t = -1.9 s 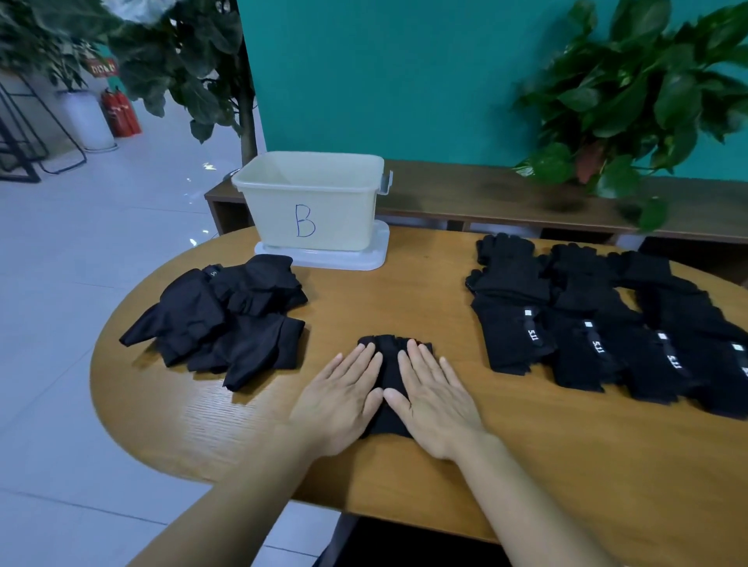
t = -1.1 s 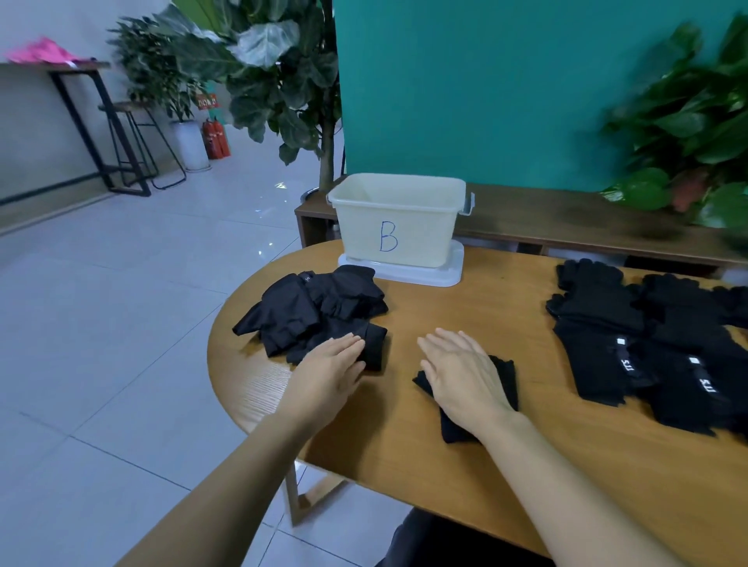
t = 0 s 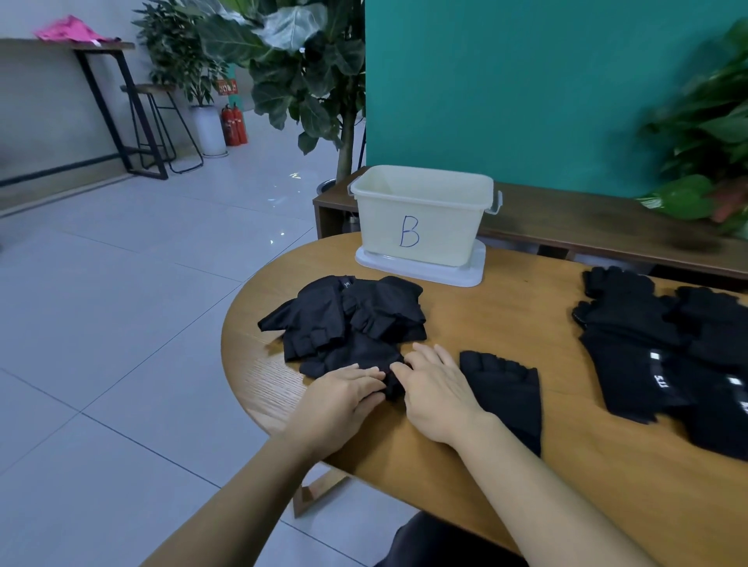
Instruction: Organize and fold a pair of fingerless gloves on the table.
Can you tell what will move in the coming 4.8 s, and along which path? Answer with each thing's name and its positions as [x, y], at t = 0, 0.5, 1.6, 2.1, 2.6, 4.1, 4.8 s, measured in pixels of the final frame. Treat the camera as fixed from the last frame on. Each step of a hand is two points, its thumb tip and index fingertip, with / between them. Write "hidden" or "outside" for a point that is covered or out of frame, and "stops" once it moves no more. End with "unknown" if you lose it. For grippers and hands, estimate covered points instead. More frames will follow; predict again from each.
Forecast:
black fingerless glove: [356, 360] [361, 329] [505, 308] [520, 256] [505, 319] [522, 335] [522, 335]
left hand: [387, 392]/[390, 386] [347, 256]/[360, 272] [488, 262]/[490, 257] [506, 245]/[514, 241] [489, 343]/[500, 322] [386, 294]/[394, 279] [391, 281]/[381, 295]
right hand: [408, 377]/[392, 354] [387, 285]/[390, 282] [540, 258]/[526, 265] [545, 255]/[541, 245] [525, 349]/[520, 318] [450, 314]/[450, 311] [401, 294]/[421, 303]

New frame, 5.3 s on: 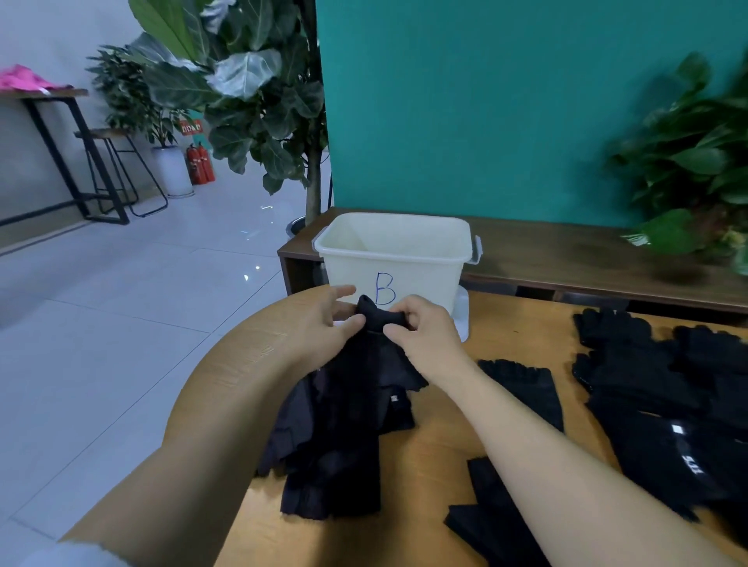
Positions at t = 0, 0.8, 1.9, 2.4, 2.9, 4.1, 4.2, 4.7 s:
black fingerless glove: [376, 357] [470, 351] [657, 464] [743, 530] outside outside stops
left hand: [366, 310]/[363, 286] [450, 298]/[445, 300] [639, 392]/[632, 384] [725, 459]/[733, 454] outside outside outside/[700, 538] [531, 519]/[498, 448]
right hand: [388, 330]/[385, 324] [510, 300]/[519, 317] [722, 403]/[714, 416] outside outside outside outside [640, 529]/[638, 540]

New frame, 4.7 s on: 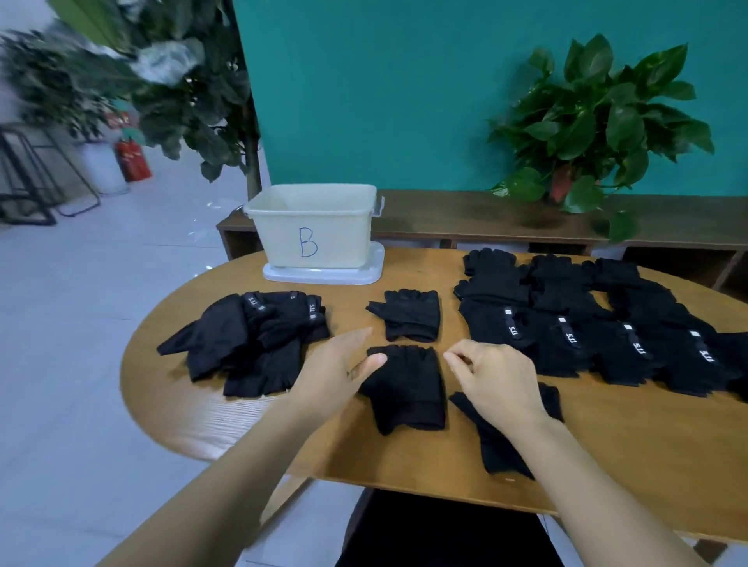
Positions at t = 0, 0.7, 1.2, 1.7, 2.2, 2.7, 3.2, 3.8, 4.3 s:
black fingerless glove: [302, 319] [302, 319] [301, 311] [288, 278] [377, 306] [477, 317] [506, 318] [516, 389] [512, 412]
left hand: [382, 354]/[370, 324] [307, 322]/[302, 298] [303, 296]/[311, 290] [270, 240]/[276, 240] [347, 261]/[356, 264] [451, 285]/[454, 282] [488, 289]/[495, 286] [493, 398]/[507, 388] [478, 452]/[500, 433]
right hand: [449, 352]/[451, 361] [326, 298]/[319, 300] [321, 306]/[300, 292] [290, 246]/[299, 242] [390, 258]/[382, 265] [497, 286]/[494, 294] [532, 297]/[532, 307] [543, 420]/[532, 402] [551, 478]/[530, 447]

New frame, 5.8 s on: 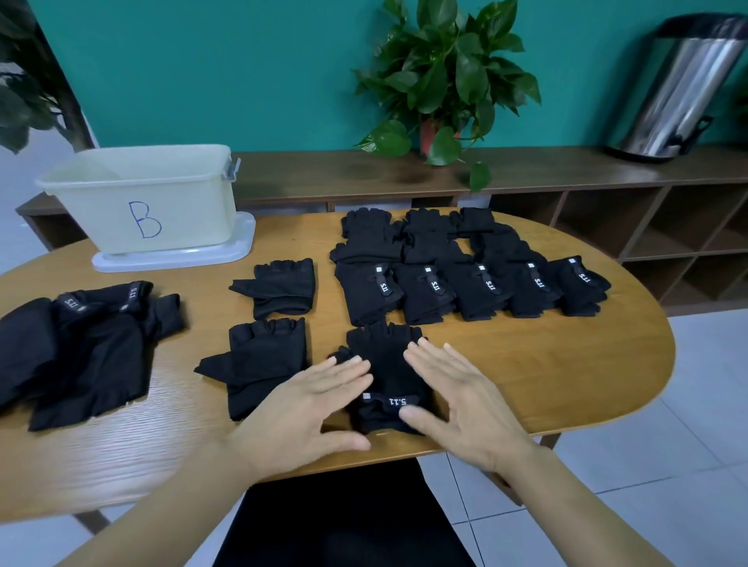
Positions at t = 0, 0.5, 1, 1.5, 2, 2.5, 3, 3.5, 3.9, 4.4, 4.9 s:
black fingerless glove: [388, 392] [388, 392] [390, 359] [386, 353] [378, 347] [407, 358] [535, 361] [571, 344] [581, 334] [589, 337] [589, 337]
black fingerless glove: [386, 374] [386, 374] [390, 351] [386, 341] [376, 339] [406, 352] [537, 354] [575, 339] [585, 328] [592, 332] [592, 332]
left hand: [373, 434]/[375, 368] [372, 416]/[377, 377] [378, 377]/[377, 353] [363, 342]/[345, 326] [381, 364]/[371, 320] [378, 386]/[399, 336] [482, 372]/[538, 342] [564, 370]/[563, 328] [578, 369]/[569, 323] [565, 352]/[552, 311] [433, 338]/[425, 290]
right hand: [400, 401]/[402, 345] [404, 429]/[394, 362] [414, 358]/[419, 363] [409, 332]/[422, 327] [391, 353]/[386, 323] [420, 370]/[418, 348] [547, 380]/[552, 366] [571, 371]/[571, 353] [573, 361]/[576, 349] [568, 353]/[578, 334] [469, 331]/[473, 313]

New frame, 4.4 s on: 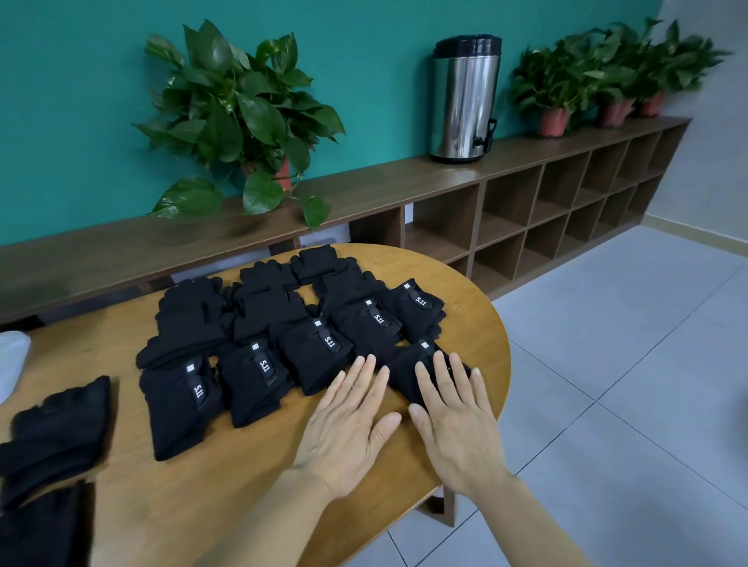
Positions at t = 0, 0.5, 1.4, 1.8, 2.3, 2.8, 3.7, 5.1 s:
left hand: [397, 414]/[386, 359] [214, 486]/[208, 409] outside outside outside outside outside outside
right hand: [414, 398]/[423, 368] [282, 437]/[296, 398] outside/[2, 524] outside outside outside outside outside

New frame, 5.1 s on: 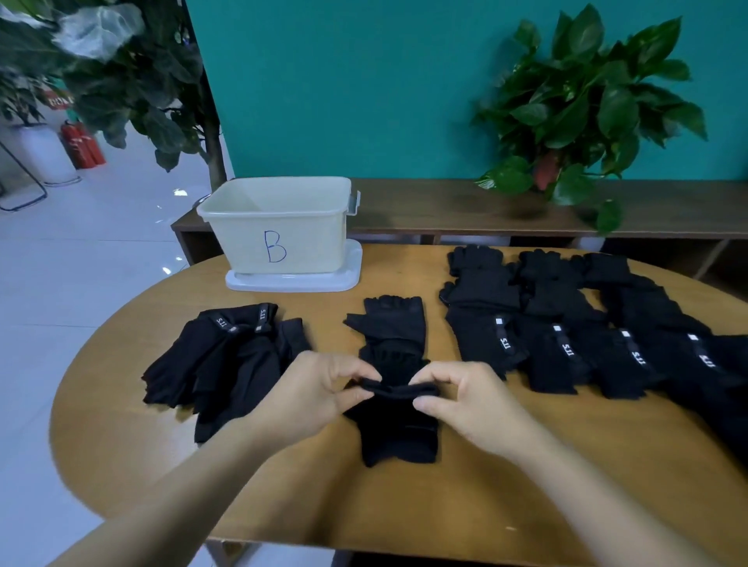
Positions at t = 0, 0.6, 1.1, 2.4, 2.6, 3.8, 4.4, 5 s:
black fingerless glove: [397, 433] [397, 433] [397, 433] [397, 433] [397, 433] [401, 397] [404, 387] [422, 425]
black fingerless glove: [394, 374] [398, 403] [396, 406] [402, 431] [402, 431] [401, 386] [403, 380] [423, 419]
left hand: [367, 391]/[380, 379] [359, 436]/[382, 412] [356, 435]/[388, 400] [395, 489]/[392, 418] [387, 501]/[389, 418] [376, 386]/[367, 370] [401, 392]/[394, 351] [410, 441]/[420, 394]
right hand: [416, 400]/[409, 394] [432, 445]/[415, 424] [430, 442]/[404, 405] [407, 483]/[404, 408] [413, 494]/[409, 419] [428, 374]/[436, 378] [414, 385]/[408, 358] [424, 444]/[442, 422]

